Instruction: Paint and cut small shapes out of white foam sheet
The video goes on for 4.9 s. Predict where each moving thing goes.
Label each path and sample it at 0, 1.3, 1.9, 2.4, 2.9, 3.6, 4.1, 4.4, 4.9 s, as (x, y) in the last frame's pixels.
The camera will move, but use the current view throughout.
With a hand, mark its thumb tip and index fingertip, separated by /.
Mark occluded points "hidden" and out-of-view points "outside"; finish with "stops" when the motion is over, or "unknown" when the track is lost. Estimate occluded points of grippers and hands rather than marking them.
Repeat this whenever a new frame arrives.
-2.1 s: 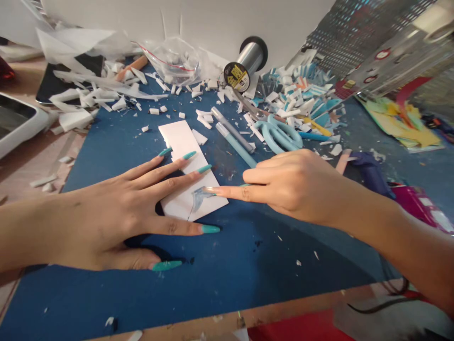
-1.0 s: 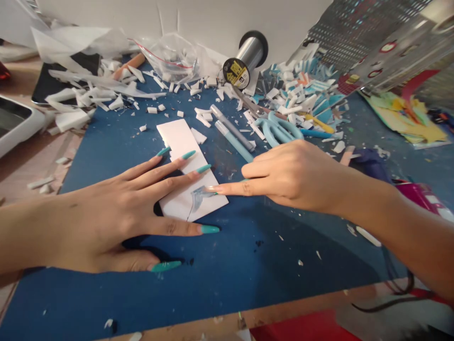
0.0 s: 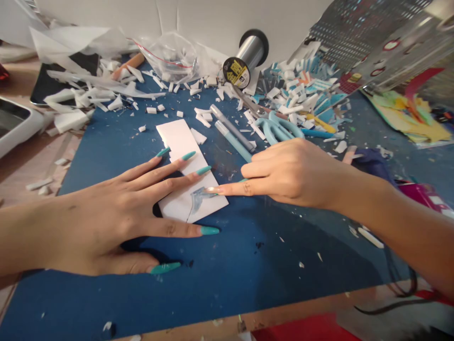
green craft knife: (243, 181) (249, 171) (253, 187) (250, 191) (242, 190) (242, 185) (246, 185) (249, 185) (253, 184)
right hand: (248, 173)/(212, 187) (249, 167)/(221, 173) (253, 183)/(213, 189) (252, 186)/(212, 192) (241, 186)/(205, 191) (247, 180)/(205, 188) (243, 183)/(209, 189) (259, 178)/(216, 183) (254, 182)/(216, 185)

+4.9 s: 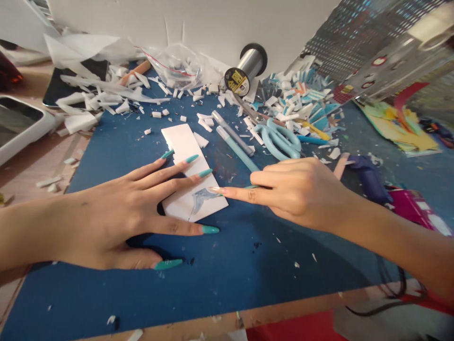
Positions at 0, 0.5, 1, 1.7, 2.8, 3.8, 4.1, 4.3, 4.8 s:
white foam sheet: (192, 170) (192, 170) (192, 170) (192, 170) (192, 170) (188, 175) (195, 194) (189, 211) (200, 178)
green craft knife: (252, 187) (243, 189) (244, 185) (245, 180) hidden (259, 164) (268, 162) stops
blue painted foam fish tail shape: (201, 197) (201, 197) (201, 197) (201, 197) (201, 197) (198, 198) (190, 223) (181, 239) (175, 185)
left hand: (160, 249)/(208, 232) (158, 250)/(206, 232) (158, 251)/(206, 233) (159, 249)/(206, 231) (161, 251)/(209, 236) (181, 239)/(206, 180) (164, 246)/(198, 182) (153, 254)/(203, 198) (141, 173)/(191, 169)
right hand: (253, 184)/(217, 186) (241, 188)/(210, 189) (251, 174)/(217, 189) (247, 178)/(220, 190) (272, 168)/(234, 172) (256, 163)/(238, 140) (265, 163)/(244, 152) (263, 164)/(248, 162) (258, 166)/(250, 166)

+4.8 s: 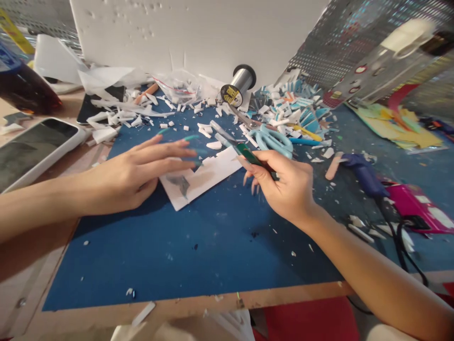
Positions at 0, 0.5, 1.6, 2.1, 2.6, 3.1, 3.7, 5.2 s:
white foam sheet: (202, 177) (198, 172) (228, 154) (229, 154) (224, 149) (197, 171) (194, 169) (189, 169)
green craft knife: (254, 160) (250, 154) (259, 145) (258, 148) (254, 151) (239, 171) (262, 165) (256, 217)
blue painted foam fish tail shape: (180, 183) (176, 177) (222, 162) (224, 164) (219, 160) (199, 190) (193, 190) (192, 190)
left hand: (153, 171)/(193, 166) (179, 212)/(187, 158) (181, 246)/(218, 223) (182, 211)/(212, 190) (183, 207)/(211, 179) (175, 247)/(200, 199) (173, 252)/(210, 213) (180, 256)/(214, 211)
right hand: (248, 162)/(242, 163) (245, 159)/(242, 164) (248, 149)/(244, 146) (248, 152)/(247, 151) (249, 156)/(245, 154) (228, 169)/(224, 168) (256, 152)/(247, 147) (218, 187)/(216, 211)

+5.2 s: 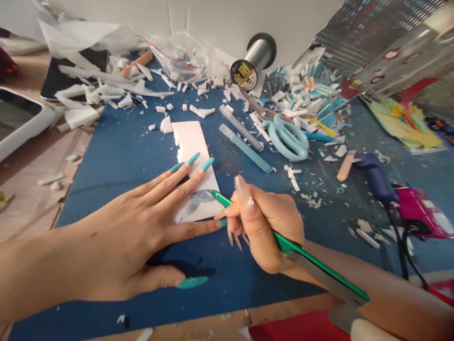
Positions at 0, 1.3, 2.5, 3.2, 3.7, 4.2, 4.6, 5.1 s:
green craft knife: (291, 248) (278, 252) (276, 238) (281, 239) (287, 228) (286, 216) (286, 213) (285, 208)
left hand: (182, 272)/(223, 221) (185, 271)/(218, 222) (182, 263)/(220, 223) (181, 260)/(221, 222) (181, 261)/(218, 221) (180, 261)/(220, 224) (179, 263)/(220, 224) (180, 265)/(220, 223)
right hand: (237, 201)/(229, 227) (217, 196)/(219, 226) (231, 211)/(237, 233) (234, 210)/(242, 231) (237, 212)/(248, 226) (249, 213)/(273, 230) (245, 214)/(255, 228) (249, 217)/(261, 228)

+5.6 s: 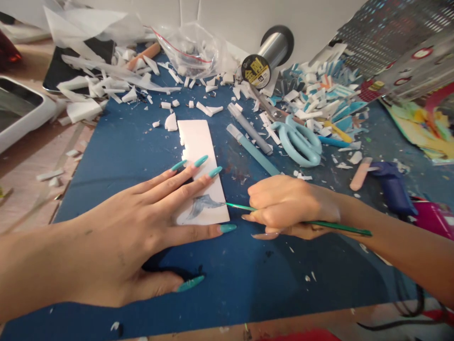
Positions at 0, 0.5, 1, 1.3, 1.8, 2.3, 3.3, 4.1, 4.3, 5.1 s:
white foam sheet: (200, 172) (200, 172) (200, 172) (200, 172) (200, 172) (200, 172) (199, 173) (176, 197) (184, 199) (205, 195)
green craft knife: (298, 220) (321, 226) (315, 240) (303, 242) (308, 248) (315, 228) (280, 194) (287, 188) (295, 179) (284, 208)
blue painted foam fish tail shape: (204, 204) (204, 204) (204, 204) (204, 204) (204, 204) (204, 204) (213, 197) (221, 184) (223, 192) (228, 190)
left hand: (177, 270)/(224, 231) (177, 268)/(223, 229) (180, 272)/(221, 230) (181, 273)/(223, 230) (181, 271)/(224, 230) (181, 269)/(220, 231) (172, 233)/(191, 195) unknown
right hand: (264, 229)/(284, 238) (270, 201)/(262, 232) (234, 200)/(239, 230) (219, 204)/(227, 228) (233, 207)/(243, 238) (253, 224)/(286, 240) (236, 205)/(260, 183) (252, 190)/(263, 168) (265, 168)/(270, 152) (237, 201)/(248, 175)

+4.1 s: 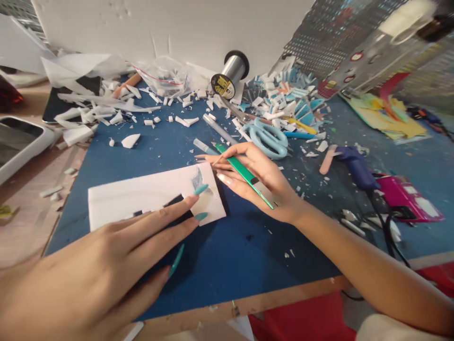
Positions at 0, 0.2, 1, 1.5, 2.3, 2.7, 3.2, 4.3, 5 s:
white foam sheet: (160, 194) (165, 193) (182, 188) (180, 191) (178, 192) (181, 197) (158, 153) (140, 146) (140, 146)
green craft knife: (245, 174) (249, 166) (248, 191) (257, 226) (253, 178) (255, 234) (251, 217) (235, 229) (231, 174)
blue painted foam fish tail shape: (198, 180) (197, 185) (201, 183) (203, 186) (207, 185) (209, 181) (229, 158) (191, 168) (183, 190)
right hand: (219, 179)/(226, 162) (226, 161)/(228, 148) (209, 191)/(220, 170) (201, 196)/(209, 191) (221, 177)/(213, 176) (210, 185)/(209, 203) (240, 147)/(242, 188) (187, 162)/(209, 196) (173, 192)/(200, 195)

